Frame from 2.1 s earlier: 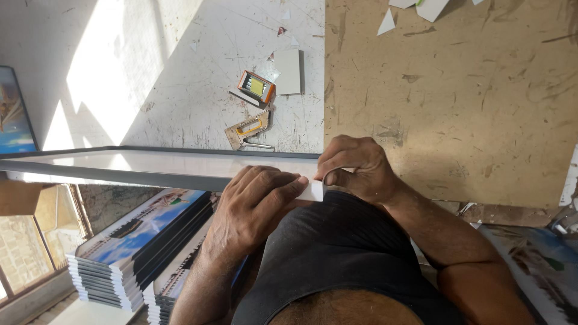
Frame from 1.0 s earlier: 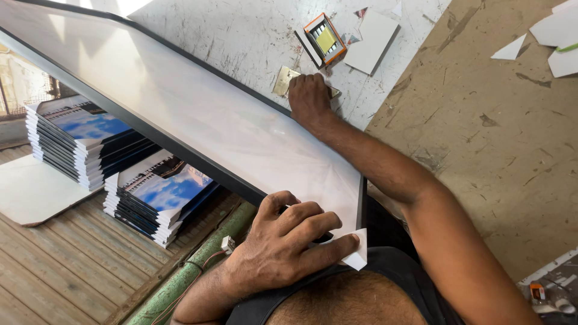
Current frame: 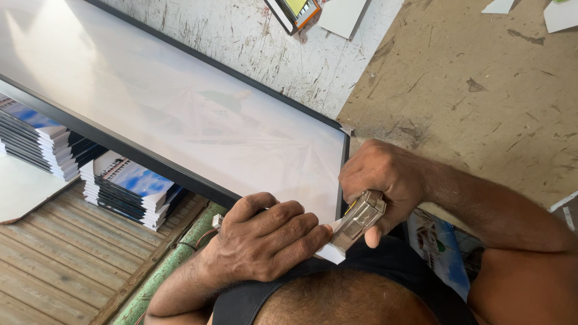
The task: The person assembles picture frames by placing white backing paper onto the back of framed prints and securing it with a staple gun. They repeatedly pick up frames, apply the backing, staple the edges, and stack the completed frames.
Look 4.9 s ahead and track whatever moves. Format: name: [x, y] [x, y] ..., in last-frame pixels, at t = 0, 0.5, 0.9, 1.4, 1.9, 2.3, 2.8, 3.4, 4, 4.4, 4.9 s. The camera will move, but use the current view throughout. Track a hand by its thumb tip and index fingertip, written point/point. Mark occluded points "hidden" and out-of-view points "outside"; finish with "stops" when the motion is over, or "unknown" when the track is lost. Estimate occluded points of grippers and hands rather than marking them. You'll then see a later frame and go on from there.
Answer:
black-framed picture: [172, 113] [157, 120] [128, 132] [124, 119] [174, 121] [257, 223] [168, 202] [117, 149] [154, 148] [149, 170] [151, 172]
metal staple gun: [359, 219] [370, 83] [436, 51] [436, 51] [436, 51] [436, 51] [436, 51] [436, 51] [436, 51] [423, 41] [520, 32]
white paper corner protector: [331, 250] [341, 249] [340, 259] [347, 243] [299, 281] outside outside hidden hidden hidden hidden
white paper corner protector: hidden hidden [339, 5] [374, 8] outside [383, 186] [123, 181] [92, 158] [136, 170] [129, 188] [124, 193]
left hand: [325, 245]/[329, 225] [326, 245]/[334, 230] [323, 259]/[332, 240] [219, 181]/[216, 159] [263, 168]/[244, 145] [165, 147]/[154, 125] [166, 153]/[142, 112] [125, 158]/[74, 126] [126, 175]/[119, 138] [143, 190]/[145, 175] [127, 190]/[143, 181]
right hand: [372, 252]/[372, 207] [367, 103]/[392, 89] [331, 54]/[355, 14] [391, 19]/[397, 12] outside [415, 227]/[431, 226] [136, 208]/[150, 208] [133, 168]/[116, 170] [173, 152]/[190, 157] [329, 36]/[352, 50] [469, 67]/[501, 32]

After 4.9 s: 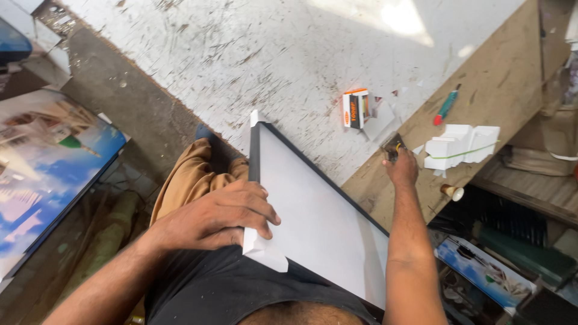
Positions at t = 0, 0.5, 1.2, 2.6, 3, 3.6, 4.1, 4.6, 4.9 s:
black-framed picture: [316, 226] [344, 225] [330, 225] [435, 293] [396, 304] outside [317, 284] [293, 274] [294, 280]
metal staple gun: [394, 148] [366, 186] [325, 234] [402, 110] stops
white paper corner protector: [264, 251] [289, 247] [284, 250] hidden [420, 314] [393, 306] [341, 298] [315, 295] [315, 303]
left hand: [248, 247]/[265, 235] [272, 246]/[294, 232] [269, 249]/[290, 232] unknown
right hand: [381, 160]/[396, 148] [373, 192]/[367, 193] [330, 234]/[312, 241] outside outside outside [298, 302]/[289, 305] [284, 279]/[277, 281] [285, 286]/[281, 291]

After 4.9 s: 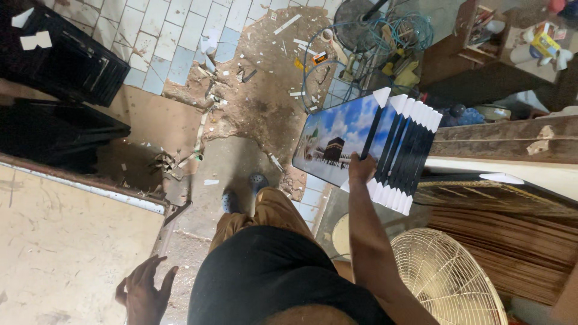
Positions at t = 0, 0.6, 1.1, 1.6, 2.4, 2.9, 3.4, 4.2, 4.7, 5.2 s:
black-framed picture: [341, 144] [324, 136] stops
white paper corner protector: [382, 96] [383, 64] hidden hidden hidden hidden hidden hidden hidden hidden
white paper corner protector: hidden hidden hidden hidden hidden hidden hidden hidden [35, 319] [43, 295]
left hand: [173, 270]/[162, 258] [173, 272]/[160, 263] [186, 320]/[173, 321] outside outside unknown
right hand: [353, 148]/[361, 152] [280, 145]/[278, 133] [159, 198]/[152, 196] outside outside outside outside outside [106, 314]/[79, 307] [82, 273]/[70, 272]

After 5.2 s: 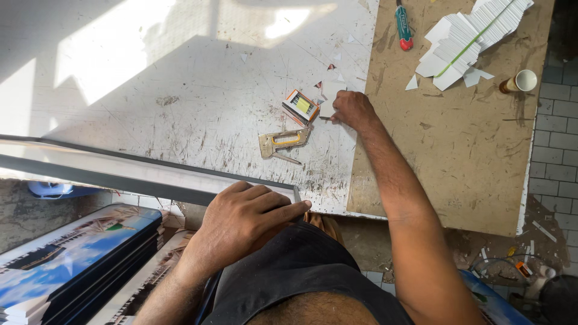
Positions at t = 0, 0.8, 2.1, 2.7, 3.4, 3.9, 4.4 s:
black-framed picture: [144, 176] [178, 186] [134, 192] [102, 209] [148, 210] [134, 203] [140, 207]
metal staple gun: [284, 143] [284, 143] [284, 143] [266, 167] [297, 238] [273, 165] [276, 161]
white paper corner protector: [333, 97] [332, 209] [299, 232] [274, 262] [272, 265] [280, 267] [283, 254]
left hand: [293, 222]/[301, 206] [311, 227]/[313, 190] [286, 243]/[295, 214] [273, 274]/[274, 251] [272, 269]/[275, 254] [276, 280]/[278, 258] [281, 260]/[280, 239]
right hand: [335, 119]/[338, 111] [332, 215]/[345, 204] [285, 211]/[290, 222] [271, 181]/[277, 171] [312, 246]/[307, 231] [267, 190]/[265, 171] [333, 129]/[338, 122]

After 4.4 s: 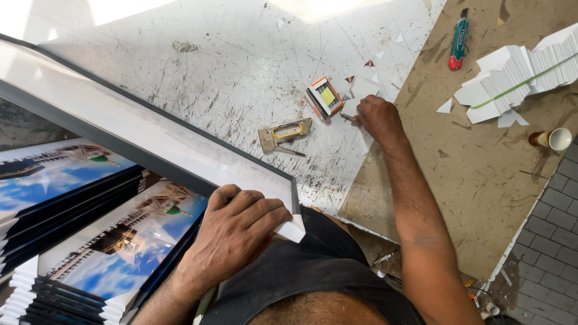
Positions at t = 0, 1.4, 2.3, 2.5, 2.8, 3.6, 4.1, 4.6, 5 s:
black-framed picture: [144, 135] [324, 199] [195, 151] [201, 153] [202, 160] [216, 178] [237, 193] stops
metal staple gun: [284, 135] [284, 135] [284, 135] [284, 135] [284, 135] [310, 122] [288, 168] [259, 211] [311, 119]
white paper corner protector: [292, 229] hidden [193, 207] [198, 203] hidden hidden hidden hidden hidden
white paper corner protector: [359, 97] [411, 168] [184, 154] [189, 136] [193, 160] [160, 201] [182, 210] [185, 216] [181, 218]
left hand: [279, 234]/[287, 213] [185, 163]/[185, 145] [208, 161]/[166, 139] [205, 164]/[187, 144] [194, 175]/[187, 153] [174, 211]/[196, 201] [192, 223]/[214, 208] [197, 226]/[218, 208] [194, 226]/[213, 213]
right hand: [355, 118]/[362, 112] [446, 185]/[449, 181] [214, 163]/[210, 154] [214, 163]/[212, 151] [220, 159]/[231, 155] [314, 145]/[310, 118] [286, 171]/[300, 179] [249, 210]/[274, 225] [303, 136]/[312, 120]

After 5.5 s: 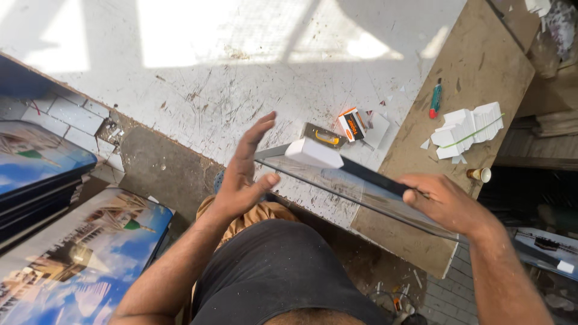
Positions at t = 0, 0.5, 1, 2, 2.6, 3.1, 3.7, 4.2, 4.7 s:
black-framed picture: [393, 199] [420, 150] [519, 174] [352, 136] [394, 118] [430, 126] [464, 165] [434, 160] [380, 140]
white paper corner protector: [565, 267] outside hidden hidden hidden hidden hidden hidden hidden
white paper corner protector: [313, 153] [344, 21] hidden hidden hidden hidden hidden hidden hidden
white paper corner protector: hidden hidden hidden [385, 118] [373, 105] [443, 165] [450, 201] [446, 207] [415, 227]
left hand: [277, 171]/[271, 131] [299, 160]/[288, 142] [539, 146]/[499, 74] [383, 208]/[391, 196] [411, 216]/[423, 201] [437, 197]/[446, 187] [446, 202]/[466, 189] [432, 208]/[441, 203] [405, 235]/[419, 217]
right hand: [395, 194]/[392, 185] [495, 202]/[512, 195] [547, 260]/[544, 231] [365, 145]/[378, 137] [362, 118]/[365, 116] [441, 180]/[437, 176] [419, 201]/[429, 198] [417, 211]/[427, 201] [388, 206]/[376, 212]

